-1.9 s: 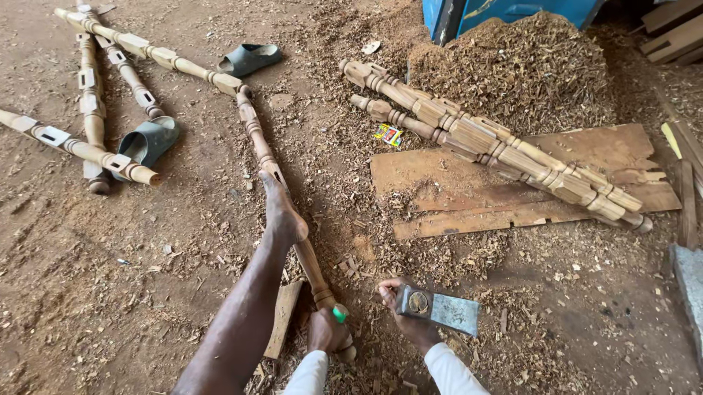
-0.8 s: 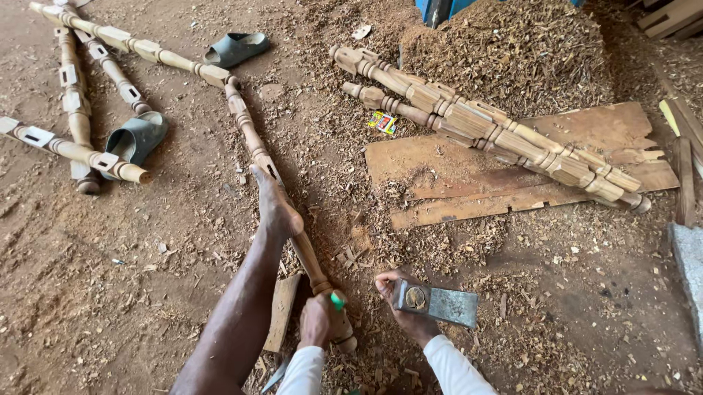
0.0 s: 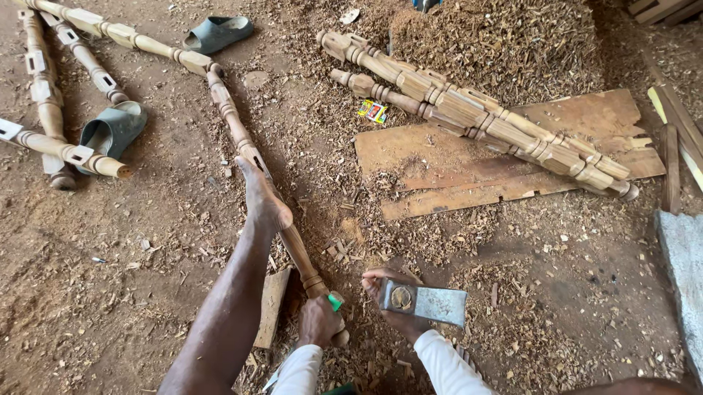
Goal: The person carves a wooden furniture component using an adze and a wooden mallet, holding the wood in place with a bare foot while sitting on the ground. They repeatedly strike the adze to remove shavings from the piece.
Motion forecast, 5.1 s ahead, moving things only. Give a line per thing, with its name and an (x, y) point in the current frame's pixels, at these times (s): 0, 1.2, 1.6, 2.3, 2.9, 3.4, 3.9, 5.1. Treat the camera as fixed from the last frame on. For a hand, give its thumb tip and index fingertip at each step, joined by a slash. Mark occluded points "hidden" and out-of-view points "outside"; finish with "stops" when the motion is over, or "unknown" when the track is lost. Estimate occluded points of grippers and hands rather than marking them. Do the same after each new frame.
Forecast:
green-handled chisel: (332, 304) (323, 300) (314, 288) (297, 277) (293, 295) (312, 296) hidden hidden
metal adze with wooden handle: (417, 302) (435, 289) (434, 286) (424, 286) (423, 290) (404, 298) (345, 304) (343, 296)
left hand: (237, 161)/(255, 181) (266, 189)/(262, 192) (331, 287)/(317, 277) (310, 277)/(298, 265) (313, 279)/(308, 281) (330, 281)/(327, 289) (334, 295)/(328, 287) (338, 294)/(337, 283)
right hand: (365, 284)/(365, 278) (385, 273)/(381, 269) (385, 270)/(381, 264) (383, 272)/(378, 267) (384, 274)/(380, 268) (372, 275)/(369, 269) (348, 299)/(360, 296) (360, 287)/(369, 292)

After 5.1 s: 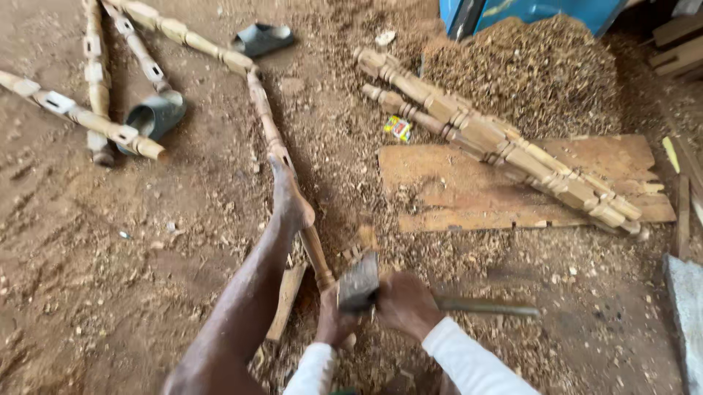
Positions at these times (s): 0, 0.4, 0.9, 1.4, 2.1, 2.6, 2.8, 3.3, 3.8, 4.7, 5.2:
green-handled chisel: hidden (341, 297) (345, 300) (345, 338) (351, 341) (351, 337) (364, 366) (364, 370) (367, 373) (397, 344) (388, 331)
metal adze with wooden handle: (384, 291) (388, 305) (403, 352) (375, 374) (375, 374) (375, 374) (375, 374) (375, 374) (375, 374) (375, 374) (389, 361)
left hand: (358, 300)/(357, 290) (358, 305)/(353, 287) (363, 301)/(356, 294) (259, 168)/(277, 183) (257, 171)/(278, 184) (257, 169)/(281, 184) (258, 172)/(281, 182) (265, 169)/(275, 180) (268, 175)/(278, 186) (378, 339)/(355, 310) (366, 327)/(362, 284)
right hand: (382, 294)/(390, 300) (392, 307)/(388, 309) (399, 352)/(406, 351) (333, 337)/(332, 332) (357, 366)/(352, 353) (369, 386)/(365, 361) (367, 384)/(375, 350) outside/(369, 361) outside/(379, 360) (387, 377)/(409, 340) (386, 353)/(394, 317)

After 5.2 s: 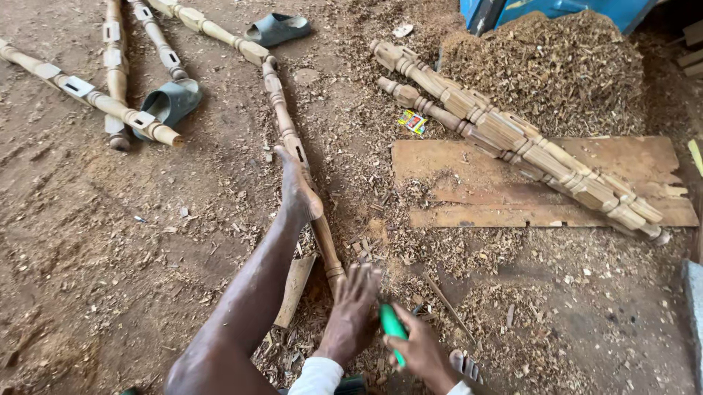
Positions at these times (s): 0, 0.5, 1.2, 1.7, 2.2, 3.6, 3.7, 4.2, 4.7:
green-handled chisel: (389, 315) (309, 269) (294, 263) (301, 274) (311, 274) (335, 272) stops
metal adze with wooden handle: (391, 343) (396, 337) (387, 337) hidden hidden (374, 188) (377, 190) (373, 187) (372, 185)
left hand: (367, 310)/(366, 268) (330, 271)/(323, 268) (318, 251)/(304, 251) (324, 258)/(315, 264) (332, 258)/(327, 267) (359, 263)/(355, 271) stops
right hand: (385, 335)/(395, 301) (402, 349)/(421, 354) (397, 360)/(406, 355) (374, 351)/(384, 348) (383, 350)/(392, 348) (378, 264)/(396, 241) (381, 267)/(398, 240) stops

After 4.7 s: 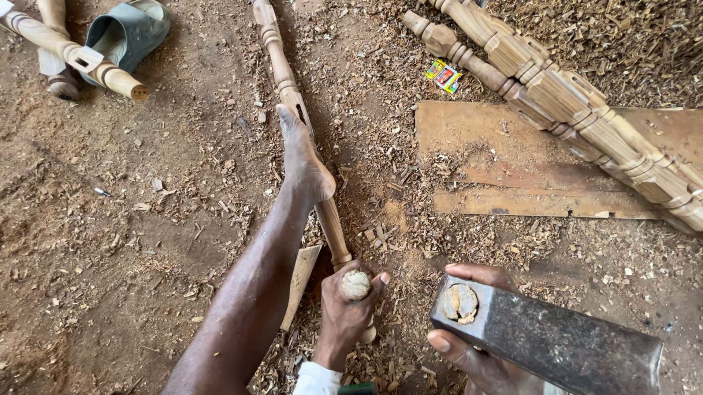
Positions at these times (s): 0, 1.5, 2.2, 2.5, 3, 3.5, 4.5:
green-handled chisel: (355, 285) (344, 305) (346, 302) (349, 300) hidden hidden (331, 228)
metal adze with wooden handle: (538, 338) (472, 361) (514, 355) (511, 361) (470, 384) (453, 345) (484, 335)
left hand: (384, 278)/(378, 282) (380, 293)/(373, 290) (380, 291)/(366, 293) (380, 292)/(371, 295) (401, 309)/(400, 298) (397, 312)/(389, 288) (327, 221)/(340, 238)
right hand: (432, 323)/(457, 272) (394, 364)/(403, 308) (458, 336)/(464, 299) (451, 346)/(459, 307) (396, 376)/(426, 313) (394, 352)/(400, 324) (425, 319)/(437, 277)

